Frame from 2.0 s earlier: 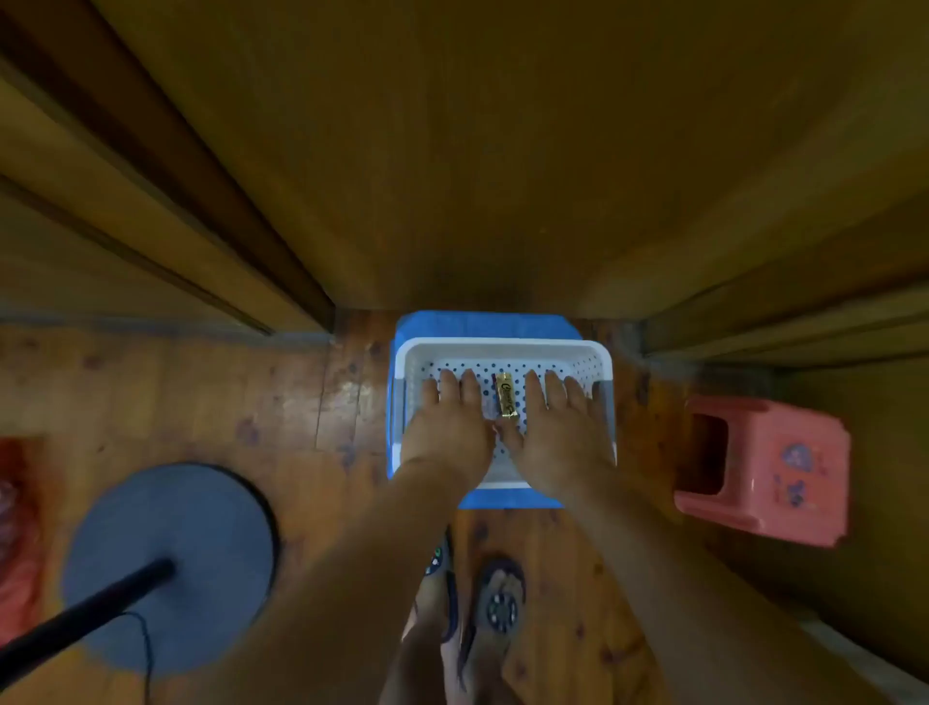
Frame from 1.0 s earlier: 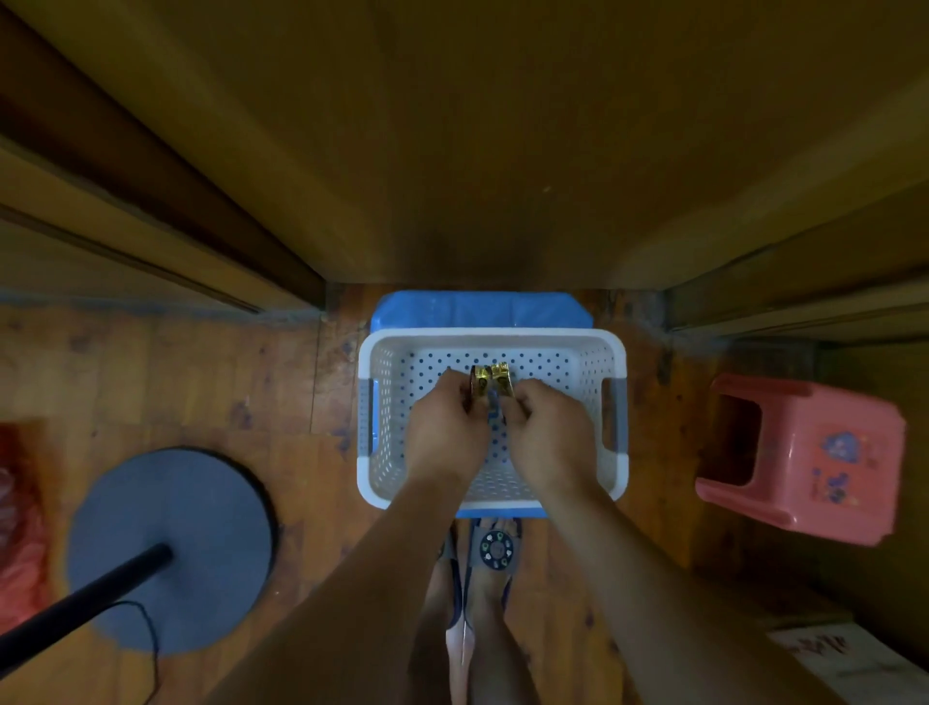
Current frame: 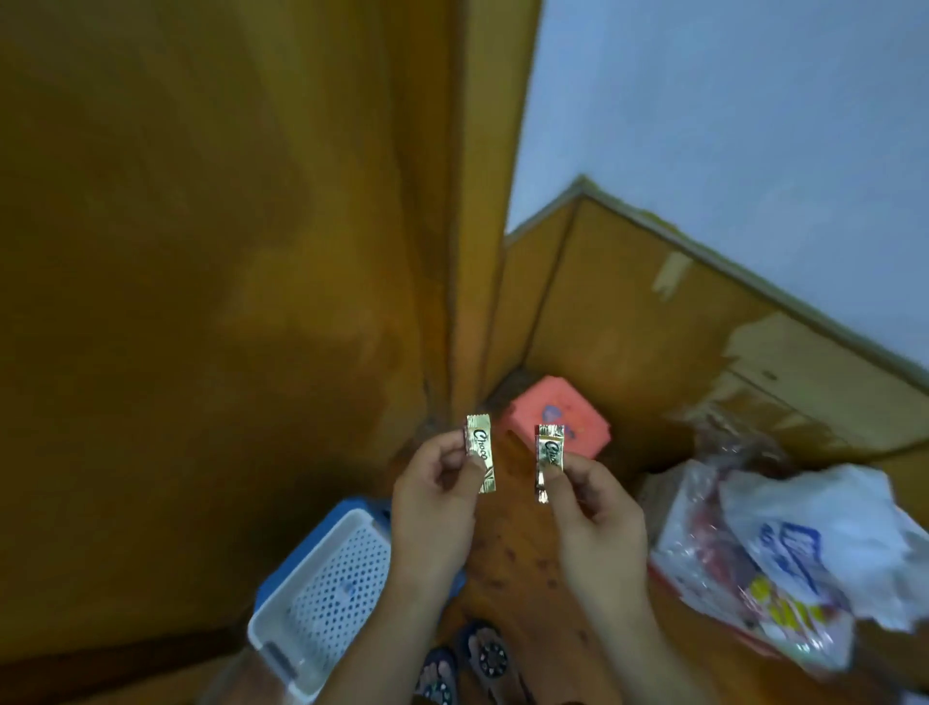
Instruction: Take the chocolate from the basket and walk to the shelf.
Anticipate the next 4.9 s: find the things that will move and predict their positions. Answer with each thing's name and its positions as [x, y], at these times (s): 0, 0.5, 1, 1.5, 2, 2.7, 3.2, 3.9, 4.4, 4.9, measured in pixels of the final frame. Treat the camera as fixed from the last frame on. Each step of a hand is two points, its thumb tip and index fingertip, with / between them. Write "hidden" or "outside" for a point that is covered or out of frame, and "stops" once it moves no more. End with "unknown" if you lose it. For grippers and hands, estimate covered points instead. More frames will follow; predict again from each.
gold-wrapped chocolate bar: [480, 452] [928, 690] outside hidden hidden hidden hidden hidden hidden hidden
gold-wrapped chocolate bar: [550, 461] outside hidden hidden hidden hidden hidden hidden hidden hidden
left hand: [474, 462]/[475, 440] [922, 703]/outside outside unknown
right hand: [550, 476]/[545, 468] outside outside unknown

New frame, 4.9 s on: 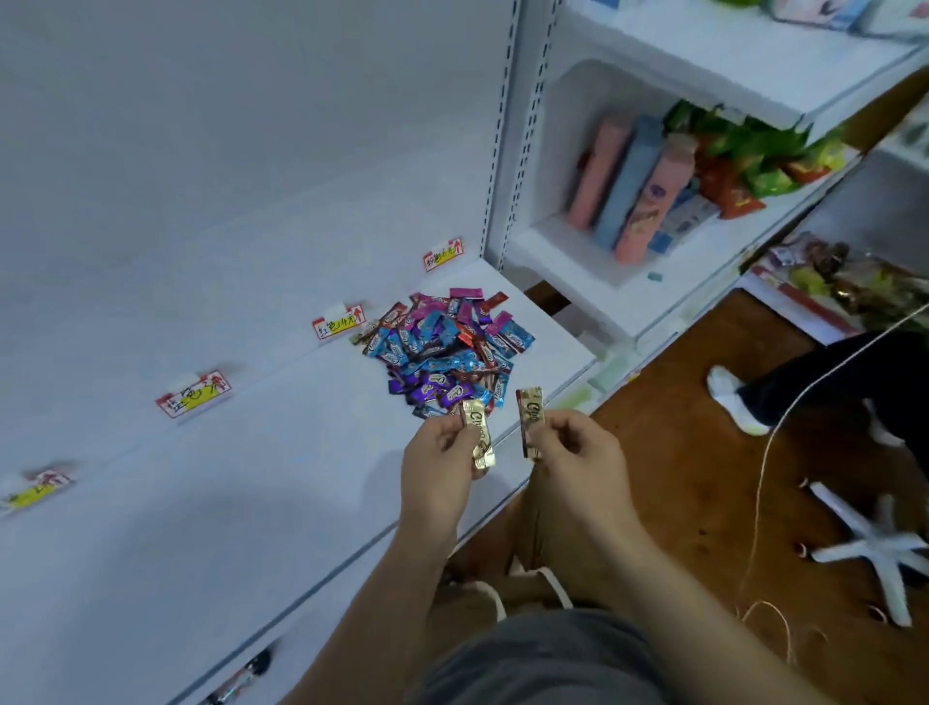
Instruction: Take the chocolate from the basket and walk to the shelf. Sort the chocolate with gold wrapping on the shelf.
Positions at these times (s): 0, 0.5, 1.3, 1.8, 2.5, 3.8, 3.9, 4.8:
gold-wrapped chocolate bar: [478, 435] [437, 409] [476, 374] [471, 395] [451, 367] [423, 370] stops
gold-wrapped chocolate bar: [531, 422] [476, 393] [489, 365] [481, 388] [462, 361] [435, 364] stops
left hand: [468, 429]/[467, 422] [432, 405]/[427, 402] [480, 370]/[478, 366] [484, 392]/[470, 386] [455, 368]/[454, 358] [435, 364]/[426, 356] [430, 368]/[420, 360] [429, 368]/[420, 360]
right hand: [537, 430]/[530, 437] [479, 398]/[475, 405] [493, 369]/[492, 361] [512, 356]/[500, 351] [476, 335]/[488, 332] [450, 363]/[438, 337] [441, 366]/[429, 340] [449, 330]/[457, 331]

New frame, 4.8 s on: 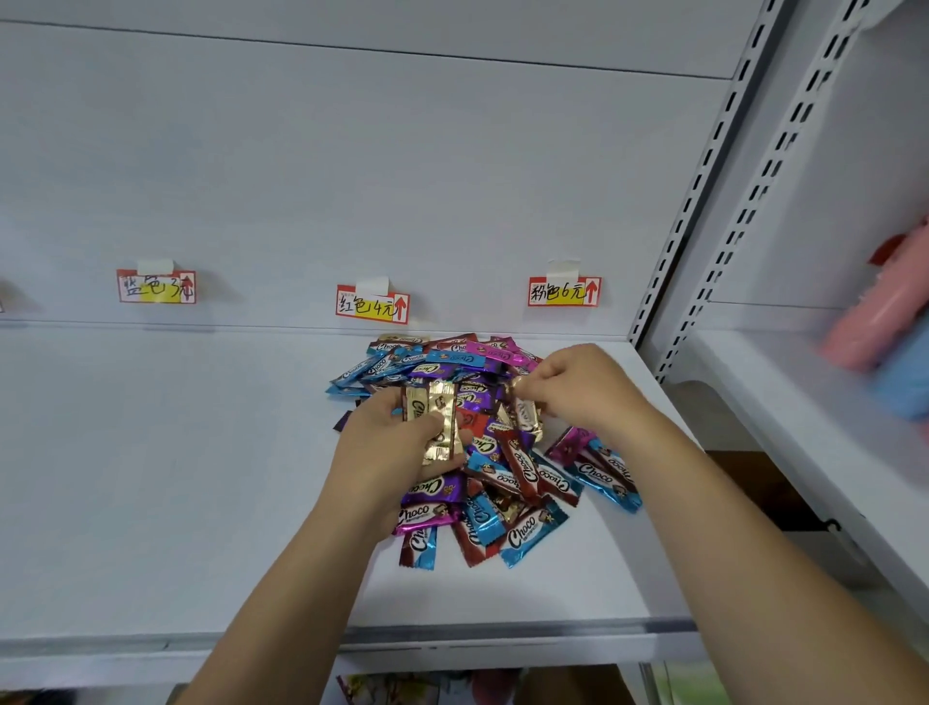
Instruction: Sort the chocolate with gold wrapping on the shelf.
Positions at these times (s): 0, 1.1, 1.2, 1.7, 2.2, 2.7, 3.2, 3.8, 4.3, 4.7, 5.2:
gold-wrapped chocolate bar: [415, 414] [415, 407] [416, 408] [353, 423] outside hidden hidden hidden hidden hidden hidden
gold-wrapped chocolate bar: [441, 419] [436, 406] [437, 407] [378, 419] outside hidden hidden hidden hidden hidden hidden
gold-wrapped chocolate bar: [525, 410] [462, 416] [462, 418] [404, 425] [5, 466] outside outside outside outside outside hidden
gold-wrapped chocolate bar: hidden hidden hidden [475, 387] [44, 422] outside outside outside outside outside hidden
left hand: [437, 421]/[432, 399] [463, 420]/[439, 394] [461, 422]/[440, 398] [401, 436]/[386, 412] outside/[5, 467] outside outside outside outside [187, 402]/[194, 352] [469, 430]/[485, 385]
right hand: [514, 393]/[528, 405] [504, 397]/[513, 395] [509, 406]/[513, 396] [491, 395]/[491, 376] [78, 427]/[33, 422] outside outside outside outside [189, 435]/[247, 370] [532, 396]/[544, 412]

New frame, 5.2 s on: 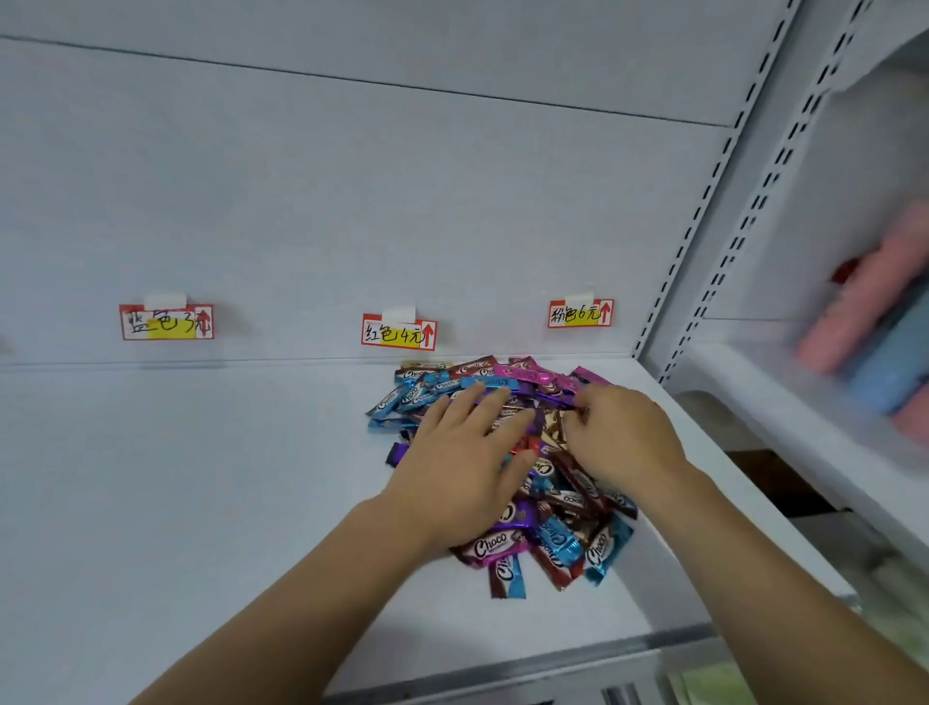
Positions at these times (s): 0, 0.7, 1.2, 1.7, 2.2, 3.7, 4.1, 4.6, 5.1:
gold-wrapped chocolate bar: [553, 427] [587, 404] [524, 418] [526, 421] [556, 425] [401, 452] outside outside hidden
gold-wrapped chocolate bar: hidden [554, 428] [549, 425] [546, 425] [550, 437] [419, 450] outside outside hidden
gold-wrapped chocolate bar: hidden hidden hidden hidden hidden [467, 406] [35, 483] outside outside
left hand: [532, 454]/[530, 407] [525, 420]/[512, 430] [516, 408]/[512, 417] [519, 414]/[512, 424] [548, 403]/[554, 419] [410, 469]/[412, 442] outside outside outside
right hand: [571, 415]/[581, 430] [564, 417]/[598, 431] [548, 439]/[553, 448] [535, 449]/[564, 450] [562, 420]/[559, 423] [489, 397]/[473, 387] [73, 488]/[22, 493] outside outside

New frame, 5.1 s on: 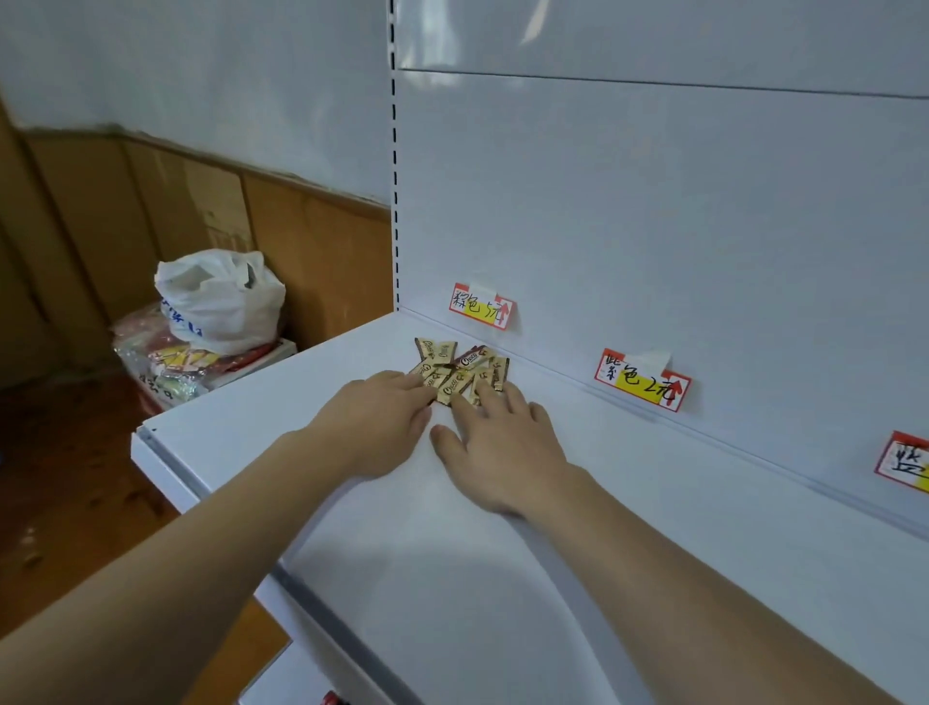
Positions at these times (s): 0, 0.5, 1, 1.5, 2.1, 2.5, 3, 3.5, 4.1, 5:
left hand: [431, 404]/[430, 399] [540, 451]/[522, 400] outside unknown
right hand: [438, 426]/[455, 396] [552, 480]/[574, 423] outside unknown

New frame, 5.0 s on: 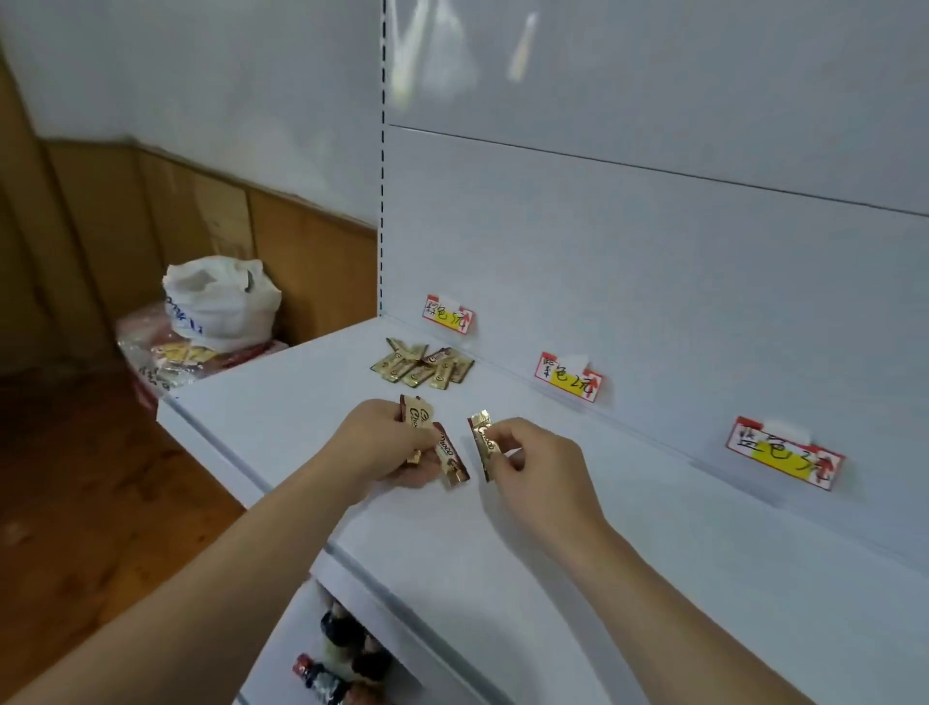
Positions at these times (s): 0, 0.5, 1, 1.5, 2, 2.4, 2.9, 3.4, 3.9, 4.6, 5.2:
bunch of gold-wrapped chocolate bars: [430, 438] [396, 363] hidden hidden hidden hidden hidden hidden hidden hidden hidden
gold-wrapped chocolate bar: [485, 443] [420, 388] [423, 379] [423, 379] hidden hidden hidden hidden hidden hidden hidden
left hand: [433, 444]/[429, 450] [391, 364]/[376, 355] [420, 390]/[419, 365] [728, 542]/[677, 455] outside outside outside outside outside outside outside
right hand: [497, 456]/[479, 441] [416, 408]/[426, 387] [426, 410]/[451, 378] [743, 597]/[752, 514] outside outside outside outside outside outside outside

